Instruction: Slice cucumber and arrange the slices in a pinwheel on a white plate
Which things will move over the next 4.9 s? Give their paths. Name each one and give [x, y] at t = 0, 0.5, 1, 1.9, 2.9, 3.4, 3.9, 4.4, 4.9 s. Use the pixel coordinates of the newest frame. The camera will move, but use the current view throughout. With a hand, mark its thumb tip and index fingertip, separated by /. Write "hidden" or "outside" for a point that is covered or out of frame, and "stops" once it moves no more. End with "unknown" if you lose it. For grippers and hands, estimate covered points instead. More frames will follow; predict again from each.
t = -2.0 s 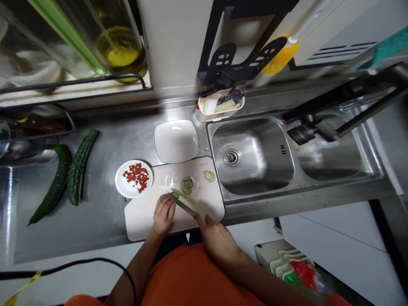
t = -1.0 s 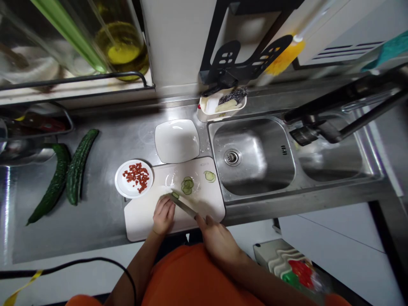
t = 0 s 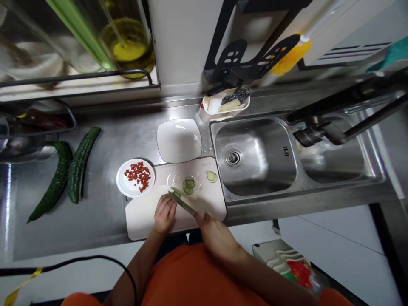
kitchen knife with black handle: [188, 208] [187, 208] [186, 206] [183, 202] [183, 201] [189, 209] [189, 209] [187, 208] [186, 205]
right hand: [209, 224]/[197, 220] [206, 222]/[196, 218] [203, 219]/[194, 216] [197, 213]/[190, 209] [200, 213]/[192, 210] [209, 225]/[199, 221] [209, 225]/[199, 222] [207, 221]/[197, 219] [203, 218]/[194, 215]

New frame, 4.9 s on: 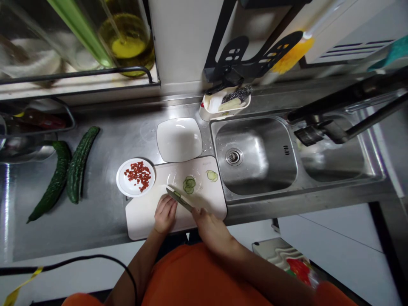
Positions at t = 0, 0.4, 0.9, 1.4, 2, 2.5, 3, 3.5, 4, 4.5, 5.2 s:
kitchen knife with black handle: [186, 205] [185, 204] [184, 202] [181, 198] [182, 196] [183, 202] [189, 206] [199, 212] [203, 215] stops
cucumber end piece: [173, 197] [173, 197] [173, 197] [174, 197] [162, 202] [137, 208] stops
left hand: [175, 204]/[177, 201] [175, 204]/[178, 201] [175, 204]/[178, 200] [175, 204]/[178, 200] [163, 207]/[160, 201] [142, 212]/[135, 204] [181, 212]/[184, 210] [183, 195]/[187, 191] [189, 190]/[192, 185] [189, 190]/[193, 190] [189, 192]/[191, 192]
right hand: [203, 218]/[194, 215] [202, 217]/[193, 213] [198, 212]/[191, 209] [195, 208]/[188, 207] [197, 208]/[191, 206] [201, 211]/[192, 201] [204, 213]/[194, 205] [213, 223]/[203, 215] [219, 229]/[207, 219] stops

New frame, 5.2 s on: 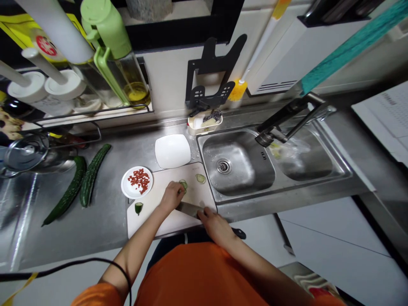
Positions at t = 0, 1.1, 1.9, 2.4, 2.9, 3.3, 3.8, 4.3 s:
kitchen knife with black handle: [195, 211] [190, 207] [182, 201] [182, 202] [183, 203] [190, 209] stops
thin cucumber slice: [183, 184] [168, 192] [167, 193] [167, 193] [166, 193] [162, 193] [160, 192] [158, 192]
left hand: [182, 191]/[183, 192] [165, 194]/[166, 198] [161, 195]/[163, 198] [161, 194]/[163, 197] [162, 194]/[163, 197] [158, 195]/[159, 198] [167, 190]/[170, 184] [181, 190]/[184, 188]
right hand: [209, 220]/[199, 214] [205, 217]/[199, 215] [193, 214]/[187, 211] [193, 214]/[186, 210] [196, 217]/[189, 215] [208, 225]/[198, 220] stops

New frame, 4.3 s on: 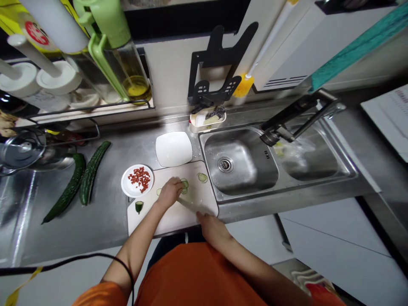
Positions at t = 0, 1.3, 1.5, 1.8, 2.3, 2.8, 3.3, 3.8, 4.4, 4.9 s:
thin cucumber slice: [184, 184] [174, 196] [174, 196] [173, 196] [172, 195] [172, 196] [172, 196] [161, 191] stops
left hand: [182, 189]/[185, 188] [172, 196]/[173, 196] [170, 196]/[171, 199] [168, 196]/[169, 200] [167, 196]/[169, 200] [167, 196]/[169, 200] [167, 197]/[168, 200] [157, 193]/[158, 195] [170, 189]/[173, 183] [183, 184]/[186, 181]
right hand: [209, 222]/[199, 219] [215, 223]/[203, 220] [215, 224]/[203, 219] [209, 221]/[199, 217] [203, 218]/[195, 216] [201, 218]/[193, 215] [213, 226]/[201, 222] [213, 225]/[201, 220] [211, 223]/[201, 219] [209, 221]/[200, 219]

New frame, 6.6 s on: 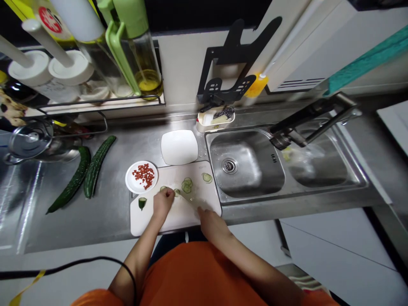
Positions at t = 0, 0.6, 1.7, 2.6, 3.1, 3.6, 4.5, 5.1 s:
thin cucumber slice: [177, 192] [177, 192] [164, 189] [163, 189] [163, 189] [163, 189] hidden hidden
thin cucumber slice: hidden hidden hidden hidden [188, 183] [188, 183] [176, 189] [176, 189]
left hand: [172, 193]/[174, 195] [172, 192]/[174, 195] [160, 191]/[162, 192] [184, 188]/[186, 184] [186, 183]/[188, 181] [186, 183]/[188, 183] [172, 190]/[173, 193] [170, 190]/[172, 192]
right hand: [209, 219]/[199, 215] [206, 217]/[197, 214] [217, 225]/[205, 219] [215, 223]/[205, 219] [215, 222]/[205, 220] [214, 222]/[205, 219] [215, 224]/[205, 219] [202, 212]/[197, 209]

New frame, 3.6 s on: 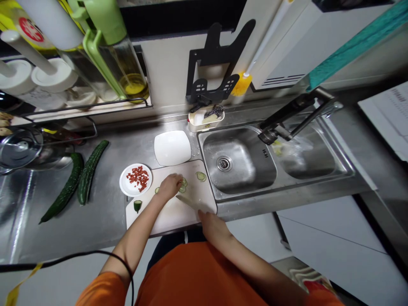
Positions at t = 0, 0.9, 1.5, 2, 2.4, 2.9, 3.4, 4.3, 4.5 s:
kitchen knife with black handle: [193, 207] [193, 204] [186, 199] [185, 199] [185, 199] [185, 201] [191, 203] stops
thin cucumber slice: [182, 183] [171, 190] [171, 189] [171, 189] [171, 189] [171, 189] [163, 190] hidden hidden
left hand: [181, 183]/[183, 183] [167, 190]/[168, 193] [165, 190]/[167, 193] [165, 190]/[167, 192] [165, 190]/[167, 192] [166, 190]/[168, 191] [160, 191]/[161, 194] [160, 190]/[161, 189] [174, 188]/[174, 187]
right hand: [209, 219]/[200, 217] [210, 221]/[200, 217] [197, 211]/[192, 208] [196, 210]/[191, 209] [196, 209]/[191, 208] [198, 209]/[193, 209] [208, 217]/[199, 214] stops

